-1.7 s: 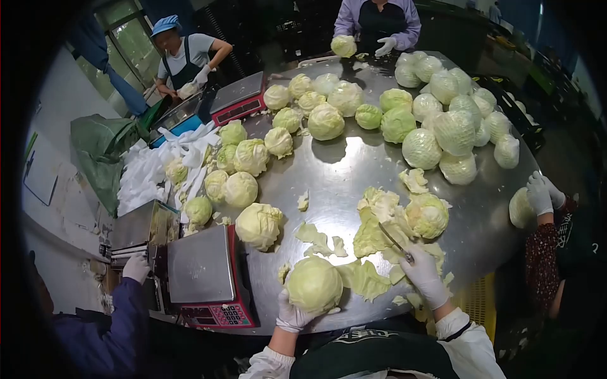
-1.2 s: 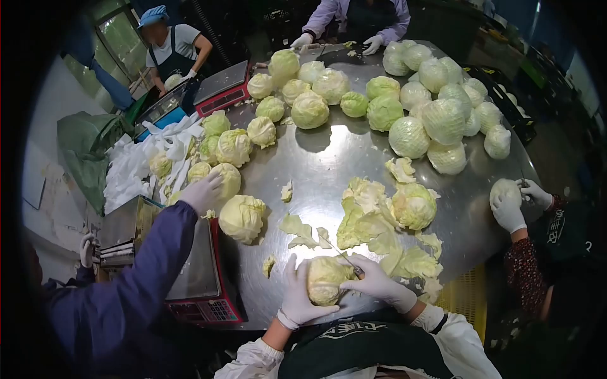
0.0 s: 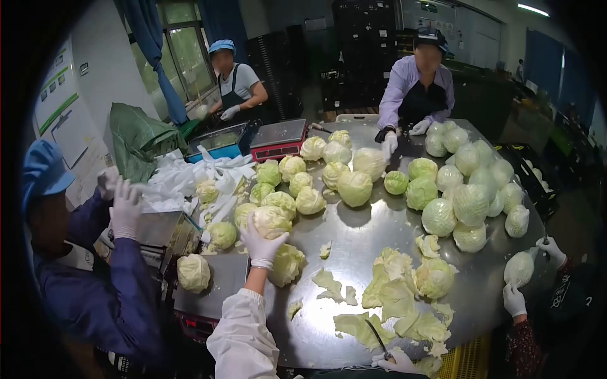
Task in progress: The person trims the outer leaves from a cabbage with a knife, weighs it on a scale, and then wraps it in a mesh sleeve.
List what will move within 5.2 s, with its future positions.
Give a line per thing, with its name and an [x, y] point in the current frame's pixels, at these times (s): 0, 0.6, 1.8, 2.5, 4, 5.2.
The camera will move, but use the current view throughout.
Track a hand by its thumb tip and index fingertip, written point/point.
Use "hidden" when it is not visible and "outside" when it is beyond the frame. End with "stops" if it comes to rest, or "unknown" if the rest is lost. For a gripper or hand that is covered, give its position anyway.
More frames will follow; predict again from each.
small knife: [377, 338] [383, 321] [405, 305] hidden [456, 238] [421, 289]
pale green round cabbage: [271, 224] [279, 207] stops
large pale wrinkled cabbage: [285, 264] [285, 264] [314, 231] stops
yellow-green leafy cabbage: [355, 188] [355, 188] [355, 188] [355, 188] [355, 188] [365, 218]
pile of loose cabbage leaves: [396, 296] [396, 296] [381, 330] [464, 368] hidden [456, 362]
left hand: [285, 235]/[253, 213] [289, 253]/[273, 221] [351, 327]/[351, 291] [441, 366]/[460, 345] [421, 309]/[428, 290] [370, 229]/[353, 206]
right hand: [384, 359]/[383, 353] [381, 331]/[384, 325] [403, 315]/[405, 301] [483, 369]/[487, 361] [450, 254]/[450, 247] [416, 300]/[421, 287]

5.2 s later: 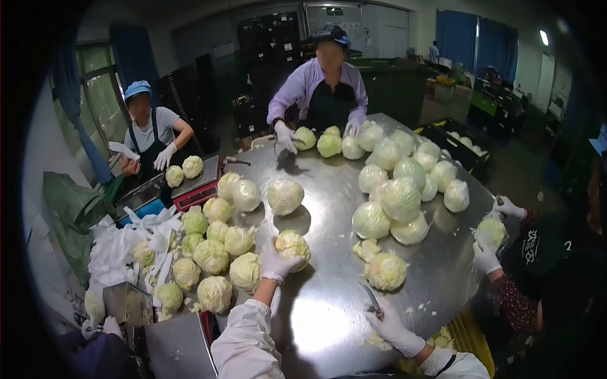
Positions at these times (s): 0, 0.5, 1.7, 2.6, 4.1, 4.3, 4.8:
small knife: [373, 300] [415, 337] [384, 350] [347, 353] [341, 348] [323, 347] [353, 323]
yellow-green leafy cabbage: [291, 250] [335, 343] [360, 350] [325, 357] [315, 367] [324, 367] [326, 366]
left hand: [301, 258]/[277, 239] [342, 356]/[343, 322] [371, 354]/[349, 339] [331, 358]/[307, 344] [314, 377]/[291, 363] [329, 375]/[297, 362] [329, 376]/[298, 359]
right hand: [371, 313]/[371, 299] [411, 357]/[412, 350] [391, 368]/[396, 365] [363, 365]/[361, 348] [339, 356]/[343, 332] [339, 365]/[335, 344] [361, 333]/[365, 332]

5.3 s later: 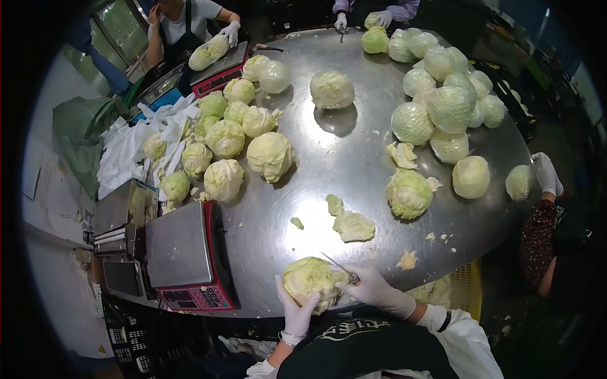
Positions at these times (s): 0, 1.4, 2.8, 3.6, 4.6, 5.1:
small knife: [340, 268] [338, 262] [313, 266] [336, 255] [387, 216] [334, 253]
yellow-green leafy cabbage: [312, 283] [330, 270] [311, 275] [310, 276] [329, 263] [324, 266]
left hand: [316, 293]/[281, 275] [342, 286]/[310, 256] [327, 290]/[285, 271] [322, 292]/[281, 273] [342, 282]/[323, 246] [340, 281]/[314, 248]
right hand: [341, 284]/[341, 265] [357, 279]/[357, 254] [337, 279]/[336, 255] [331, 266]/[334, 248] [377, 226]/[378, 227] [340, 265]/[343, 251]

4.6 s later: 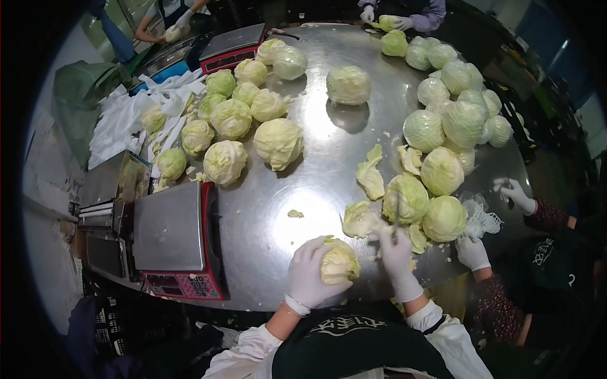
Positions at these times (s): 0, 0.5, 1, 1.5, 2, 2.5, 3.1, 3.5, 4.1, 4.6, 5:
small knife: [396, 220] [341, 252] [387, 231] [402, 220] [349, 237] [385, 223] [372, 235] [370, 237] [400, 245] [407, 250] [438, 275]
yellow-green leafy cabbage: [335, 262] [331, 266] [325, 266] [327, 266] [335, 261] [340, 262] [319, 273] [310, 241] [217, 167] [198, 117] [275, 158]
small bunch of trimmed cabbage leaves: [361, 217] [361, 217] [361, 217] [361, 217] [361, 217] [361, 217] [361, 217] [361, 217] [361, 217] [361, 217] [392, 256]
left hand: [346, 282]/[331, 244] [345, 282]/[322, 245] [329, 286]/[312, 247] [332, 280]/[313, 242] [335, 277]/[321, 237] [337, 287]/[329, 243] [306, 303]/[291, 252] [317, 261]/[288, 222] [207, 176]/[215, 163] [235, 131]/[208, 120] [384, 258]/[394, 228]
right hand: [386, 229]/[385, 230] [347, 266]/[351, 251] [385, 254]/[393, 235] [390, 231]/[393, 213] [362, 245]/[359, 237] [381, 234]/[385, 215] [380, 248]/[382, 245] [380, 253]/[381, 247] [403, 261]/[407, 259] [409, 266]/[411, 263] [437, 291]/[438, 290]

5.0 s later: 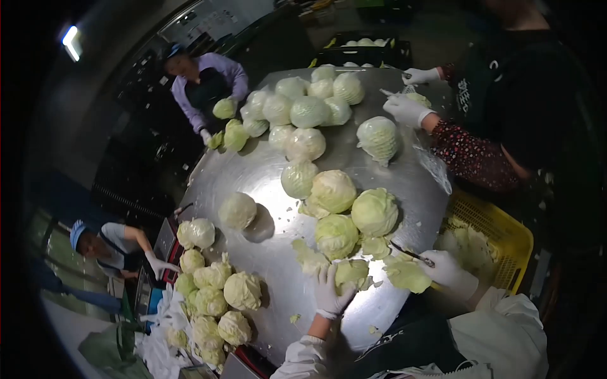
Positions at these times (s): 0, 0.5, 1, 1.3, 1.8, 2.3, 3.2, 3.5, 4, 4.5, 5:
small knife: [413, 254] [470, 236] [409, 256] [357, 301] [343, 300] [338, 286] [320, 283] [314, 282] [324, 344] [314, 308] [319, 299]
green loose-leafed cabbage: [336, 236] [341, 232] [342, 284] [331, 315] [335, 305] [336, 305] [339, 327] [341, 338] [329, 341] [334, 337] [323, 351]
small bunch of trimmed cabbage leaves: [379, 273] [459, 252] [459, 252] [459, 252] [459, 252] [459, 252] [459, 252] [459, 252] [459, 252] hidden hidden
left hand: [363, 290]/[344, 268] [358, 244]/[336, 233] [349, 292]/[325, 272] [347, 331]/[313, 308] [344, 310]/[313, 302] [348, 312]/[316, 303] [348, 327]/[325, 319] [348, 348]/[323, 333] [335, 346]/[321, 342] [331, 345]/[318, 341] [333, 355]/[306, 360]
right hand: [425, 264]/[426, 261] [478, 253]/[480, 239] [431, 270]/[424, 259] [377, 306]/[371, 297] [371, 304]/[372, 297] [362, 294]/[364, 288] [341, 312]/[329, 300] [331, 290]/[329, 283] [344, 339]/[323, 323] [331, 312]/[329, 308] [322, 312]/[315, 291]

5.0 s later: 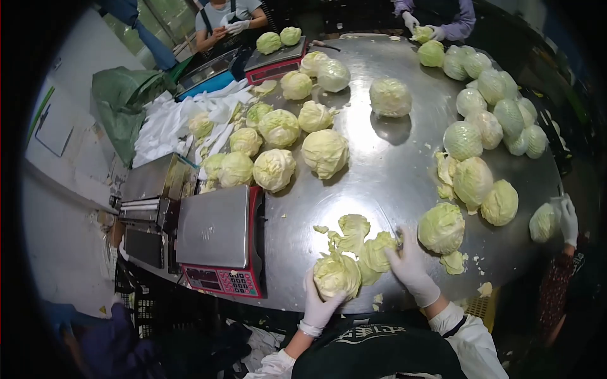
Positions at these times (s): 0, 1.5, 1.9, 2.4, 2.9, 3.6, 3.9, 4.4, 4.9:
small knife: [396, 237] [372, 254] [365, 246] [370, 236] [373, 228] [357, 236] [385, 228] [354, 257] [354, 256]
green loose-leafed cabbage: [337, 276] [355, 254] [354, 251] [336, 258] [333, 257] [339, 265] [344, 265] [343, 269] [347, 261]
left hand: [342, 288]/[313, 267] [366, 263]/[339, 241] [372, 261]/[340, 244] [325, 262]/[324, 248] [325, 261]/[316, 251] [356, 282]/[315, 255] [346, 279]/[316, 254] [340, 280]/[327, 251] [360, 271]/[331, 251]
right hand: [387, 250]/[398, 227] [381, 272]/[386, 245] [382, 265]/[385, 241] [392, 221]/[396, 213] [376, 249]/[379, 246] [365, 262]/[363, 256] [385, 259]/[384, 254] [371, 270]/[365, 251] [373, 276]/[372, 250]

